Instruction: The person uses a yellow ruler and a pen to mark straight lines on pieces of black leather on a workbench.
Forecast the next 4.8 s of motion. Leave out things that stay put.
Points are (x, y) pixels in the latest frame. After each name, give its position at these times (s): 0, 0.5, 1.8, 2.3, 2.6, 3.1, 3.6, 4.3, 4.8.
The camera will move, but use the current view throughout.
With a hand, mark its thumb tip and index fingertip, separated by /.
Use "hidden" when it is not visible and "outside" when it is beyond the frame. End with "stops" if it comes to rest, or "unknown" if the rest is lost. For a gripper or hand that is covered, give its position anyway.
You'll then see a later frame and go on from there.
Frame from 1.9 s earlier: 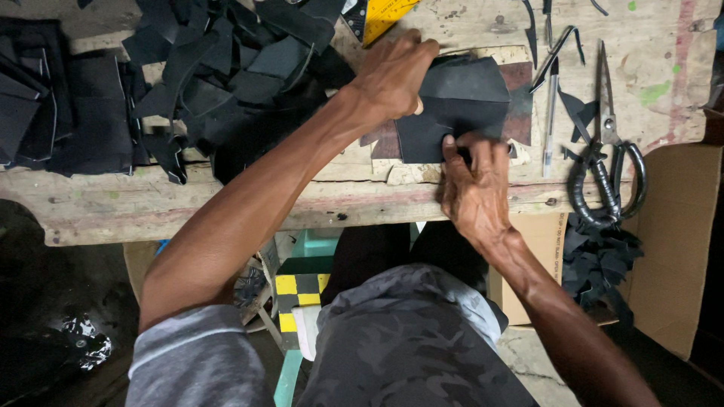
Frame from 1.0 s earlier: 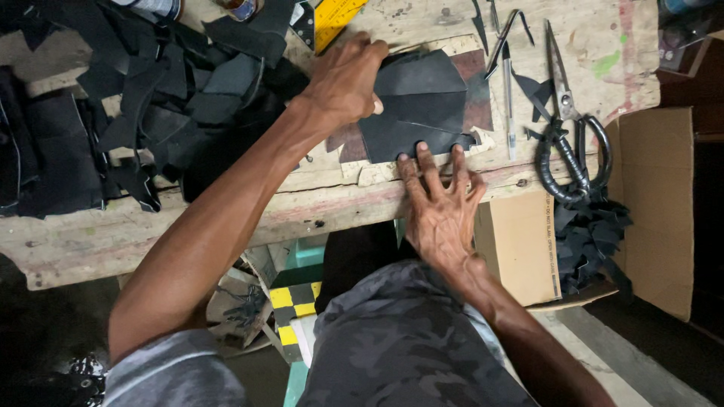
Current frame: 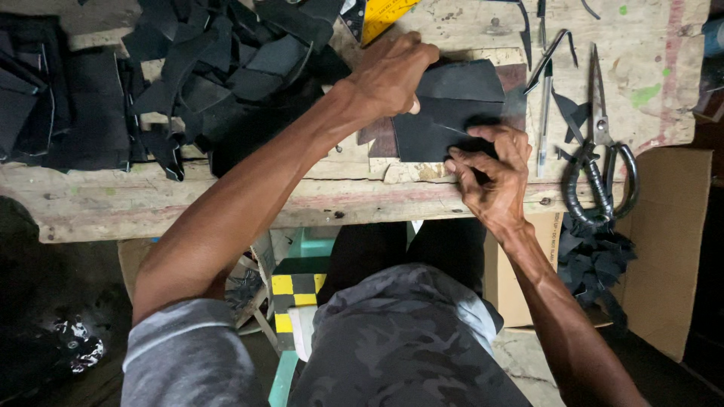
left hand: (414, 106)/(431, 56) (417, 105)/(430, 54) (414, 122)/(425, 52) (416, 122)/(426, 52) (415, 122)/(425, 56) (416, 122)/(428, 56) (414, 107)/(416, 56) (410, 96)/(411, 65) (409, 97)/(419, 51)
right hand: (449, 167)/(453, 152) (451, 165)/(455, 150) (525, 165)/(493, 146) (489, 163)/(487, 150) (488, 163)/(488, 151) (475, 150)/(475, 155) (469, 174)/(454, 133) (469, 176)/(448, 136) (441, 178)/(442, 134)

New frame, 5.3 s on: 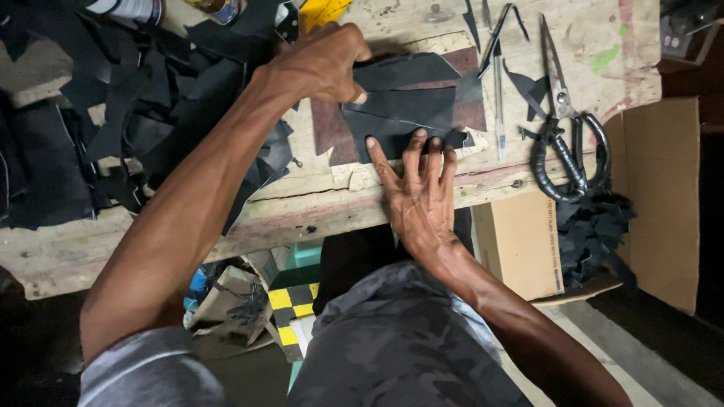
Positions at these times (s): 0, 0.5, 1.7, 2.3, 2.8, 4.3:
black leather panel with angled corner: (406, 71) (403, 71) (400, 83) (381, 79) (375, 81) (391, 87)
black four-sided leather panel: (398, 124) (397, 122) (386, 135) (385, 133) (383, 134) (385, 143)
left hand: (356, 98)/(353, 63) (354, 101)/(356, 59) (364, 104)/(363, 63) (350, 75)/(341, 55) (345, 84)/(338, 65) (369, 98)/(366, 70)
right hand: (402, 182)/(372, 140) (405, 179)/(375, 137) (397, 166)/(382, 131) (394, 162)/(385, 122) (396, 163)/(383, 125) (397, 169)/(384, 131)

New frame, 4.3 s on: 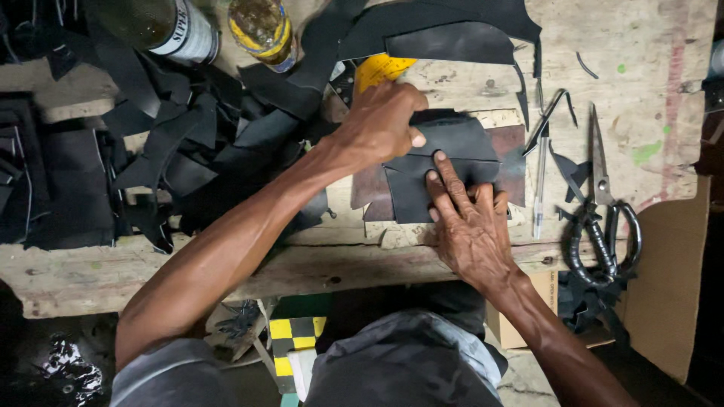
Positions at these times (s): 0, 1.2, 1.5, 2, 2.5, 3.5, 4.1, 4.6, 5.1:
black leather panel with angled corner: (450, 139) (433, 142) (433, 142) (433, 142) (433, 142) (430, 134) (431, 142) (442, 146) (440, 147)
left hand: (422, 141)/(423, 113) (317, 192)/(303, 133) (337, 264)/(328, 193) (380, 156)/(380, 112) (379, 186)/(391, 161) (362, 180)/(379, 151) (381, 158)/(388, 137) (386, 140)/(389, 132) (384, 135)/(395, 127)

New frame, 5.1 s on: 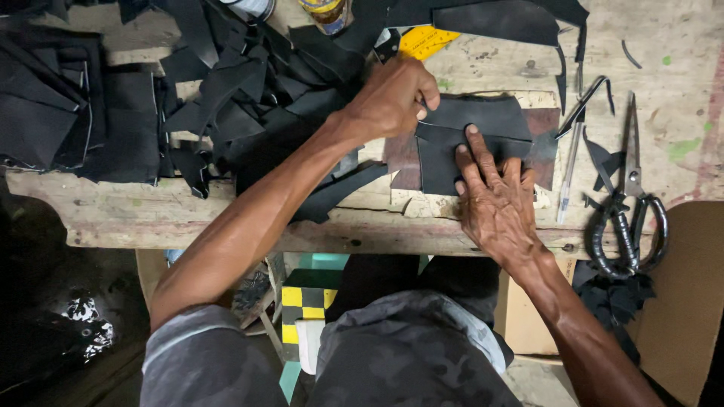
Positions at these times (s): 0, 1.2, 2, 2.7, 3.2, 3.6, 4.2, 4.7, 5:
left hand: (419, 111)/(431, 103) (438, 149)/(451, 123) (443, 168)/(453, 127) (447, 169)/(485, 145) (441, 165)/(487, 150) (450, 171)/(491, 147) (464, 171)/(493, 142) (466, 174)/(490, 142) (464, 173)/(482, 131)
right hand: (465, 189)/(461, 152) (468, 184)/(463, 146) (485, 180)/(482, 138) (522, 175)/(501, 154) (526, 169)/(515, 150) (533, 176)/(516, 155) (506, 170)/(494, 143) (494, 166)/(497, 138) (500, 156)/(497, 139)

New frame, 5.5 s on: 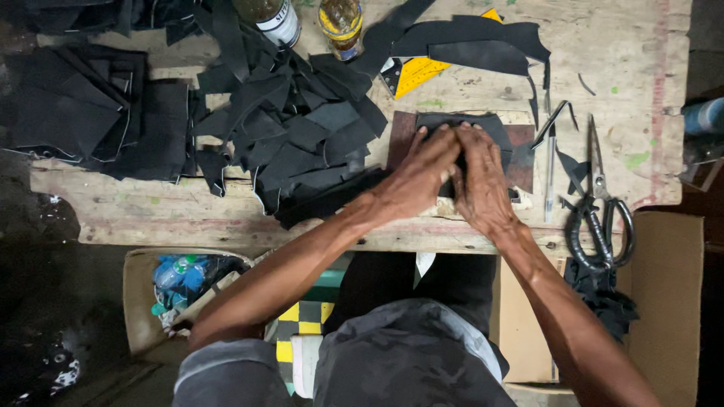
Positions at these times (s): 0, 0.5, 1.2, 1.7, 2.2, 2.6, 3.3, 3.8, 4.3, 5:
yellow try-square ruler: (421, 72) (421, 72) (421, 72) (421, 72) (421, 72) (421, 72) (481, 19) (468, 27) (414, 29) (370, 115)
long curved black leather strips: (473, 53) (473, 53) (473, 53) (494, 42) (494, 9) outside outside outside outside hidden
narrow wavy black leather strip: (387, 32) (387, 32) (387, 32) (387, 32) (387, 32) (387, 32) (387, 32) (406, 11) (374, 79) (361, 209)
left hand: (433, 174)/(463, 136) (421, 167)/(435, 142) (413, 182)/(417, 151) (441, 64)/(455, 23) (451, 24)/outside outside (460, 26)/(473, 16) (437, 50)/(438, 29) (398, 16)/outside (359, 142)/(346, 88)
right hand: (453, 163)/(459, 127) (439, 171)/(438, 135) (430, 175)/(433, 132) (433, 176)/(436, 131) (433, 177)/(436, 131) (433, 175)/(437, 130) (429, 177)/(433, 131) (432, 178)/(438, 132) (430, 177)/(433, 133) (428, 173)/(431, 133)

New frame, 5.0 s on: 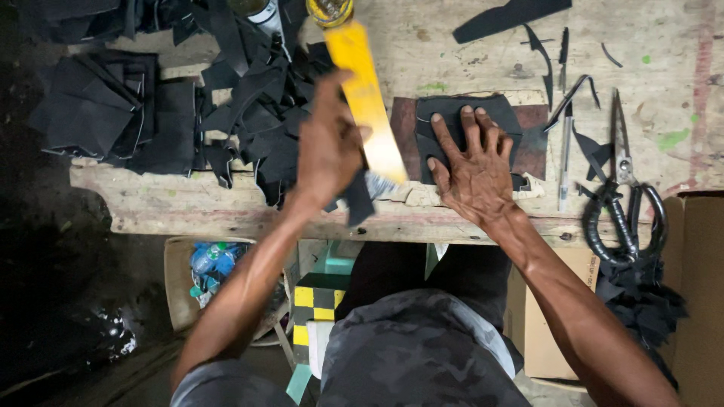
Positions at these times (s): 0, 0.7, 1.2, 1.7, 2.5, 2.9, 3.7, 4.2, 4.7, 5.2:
yellow try-square ruler: (365, 102) (270, 10) (227, 30) (407, 154) (397, 153) (395, 154) (394, 155) (399, 154) stops
narrow wavy black leather strip: (356, 194) (341, 149) (330, 116) stops
left hand: (361, 131)/(346, 77) outside/(178, 3) outside/(161, 17) (400, 159)/(399, 112) (401, 165)/(394, 116) (401, 168)/(401, 120) (406, 171)/(406, 118) (403, 173)/(404, 125) (403, 171)/(401, 123) (401, 166)/(396, 124)

